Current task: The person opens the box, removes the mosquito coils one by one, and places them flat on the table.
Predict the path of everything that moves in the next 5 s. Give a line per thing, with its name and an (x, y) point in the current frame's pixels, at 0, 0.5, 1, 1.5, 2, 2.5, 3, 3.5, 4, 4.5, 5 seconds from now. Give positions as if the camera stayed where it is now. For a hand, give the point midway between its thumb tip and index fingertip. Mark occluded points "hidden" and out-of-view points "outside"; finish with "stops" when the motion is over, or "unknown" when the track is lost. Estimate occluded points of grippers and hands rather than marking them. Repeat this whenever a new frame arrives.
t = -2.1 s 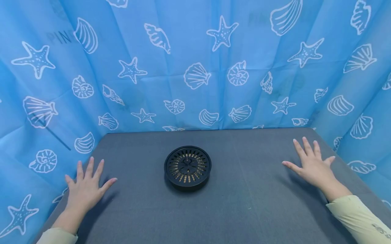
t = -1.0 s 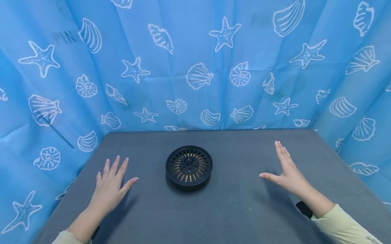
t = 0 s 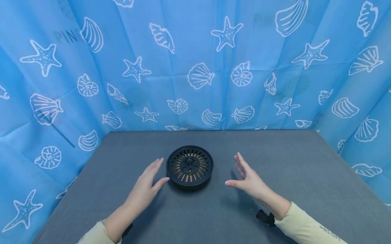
black slotted round lid: (190, 165) (190, 165) (190, 165) (193, 165) (193, 165) (193, 165) (192, 165) (192, 164) (185, 161) (166, 162) (150, 166)
left hand: (170, 168) (180, 165) (187, 159) (193, 156) (194, 156) (194, 158) (194, 158) (193, 155) (185, 152) (164, 154) (149, 158)
right hand: (236, 165) (223, 172) (213, 172) (209, 171) unknown

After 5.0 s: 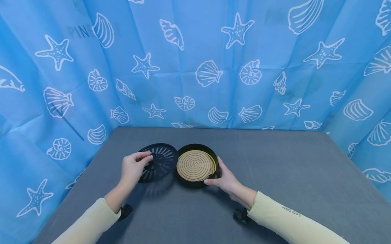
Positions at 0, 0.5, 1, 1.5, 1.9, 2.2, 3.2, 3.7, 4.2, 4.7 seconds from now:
black slotted round lid: (156, 162) (146, 164) (146, 169) (145, 172) (145, 173) stops
left hand: (155, 154) (145, 156) (146, 160) (145, 166) (144, 168) (142, 167) (171, 158) (178, 160) stops

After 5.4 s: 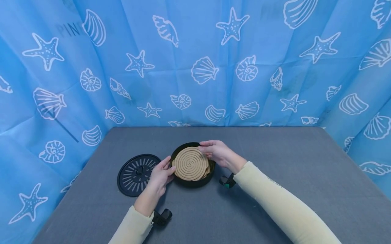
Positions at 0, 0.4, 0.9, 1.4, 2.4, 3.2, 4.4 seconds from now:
tan spiral mosquito coil: (190, 164) (190, 164) (190, 163) (196, 159) (215, 145) (229, 139) (229, 143)
right hand: (204, 147) (203, 149) (201, 154) (209, 149) (230, 137) (245, 132) (244, 138)

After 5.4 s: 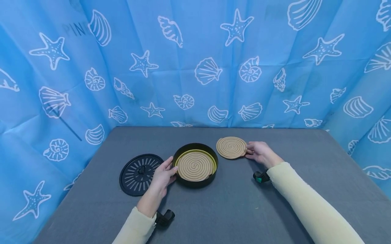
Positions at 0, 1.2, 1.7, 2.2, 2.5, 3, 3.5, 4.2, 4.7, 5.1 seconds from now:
tan spiral mosquito coil: (195, 166) (195, 166) (195, 166) (195, 166) (196, 167) (195, 168) (194, 167) (196, 166) (198, 164) (204, 156)
right hand: (252, 144) (216, 143) (204, 147) (201, 150) (201, 150) (199, 147) (201, 145) (200, 151) (205, 148) (214, 140)

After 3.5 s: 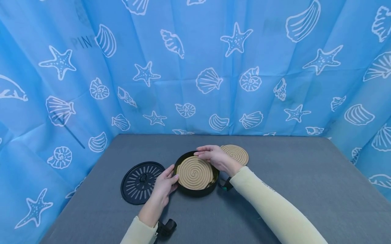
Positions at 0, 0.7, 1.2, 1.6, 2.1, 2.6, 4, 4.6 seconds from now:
tan spiral mosquito coil: (194, 174) (195, 172) (198, 171) (204, 162) (216, 154) (232, 149) (267, 149) (273, 151)
right hand: (202, 152) (201, 158) (206, 155) (215, 147) (228, 140) (245, 134) (279, 136) (287, 139)

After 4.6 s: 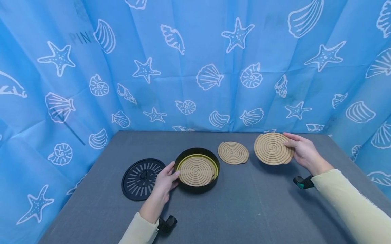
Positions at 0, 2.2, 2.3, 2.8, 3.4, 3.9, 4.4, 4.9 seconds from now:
tan spiral mosquito coil: (274, 148) (276, 153) (276, 154) stops
right hand: (288, 137) (296, 142) (297, 142) (302, 143) (299, 140) (283, 136) (262, 141) (238, 147)

